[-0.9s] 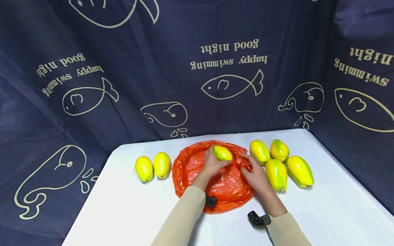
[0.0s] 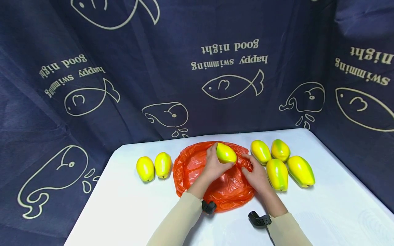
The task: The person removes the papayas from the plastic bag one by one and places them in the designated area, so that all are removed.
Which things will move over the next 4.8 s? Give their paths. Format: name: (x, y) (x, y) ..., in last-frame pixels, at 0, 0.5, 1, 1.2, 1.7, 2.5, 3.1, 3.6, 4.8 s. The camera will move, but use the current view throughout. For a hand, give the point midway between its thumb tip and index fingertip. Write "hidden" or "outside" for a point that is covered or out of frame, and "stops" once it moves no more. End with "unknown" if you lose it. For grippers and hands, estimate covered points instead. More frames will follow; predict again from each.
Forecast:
yellow-green papaya: (226, 153) (222, 154) (210, 158) (204, 158) (188, 161) (167, 172) (161, 176) (158, 178) (156, 180)
left hand: (225, 153) (222, 154) (210, 158) (204, 158) (188, 162) (165, 173) (159, 177) (157, 178) (154, 181)

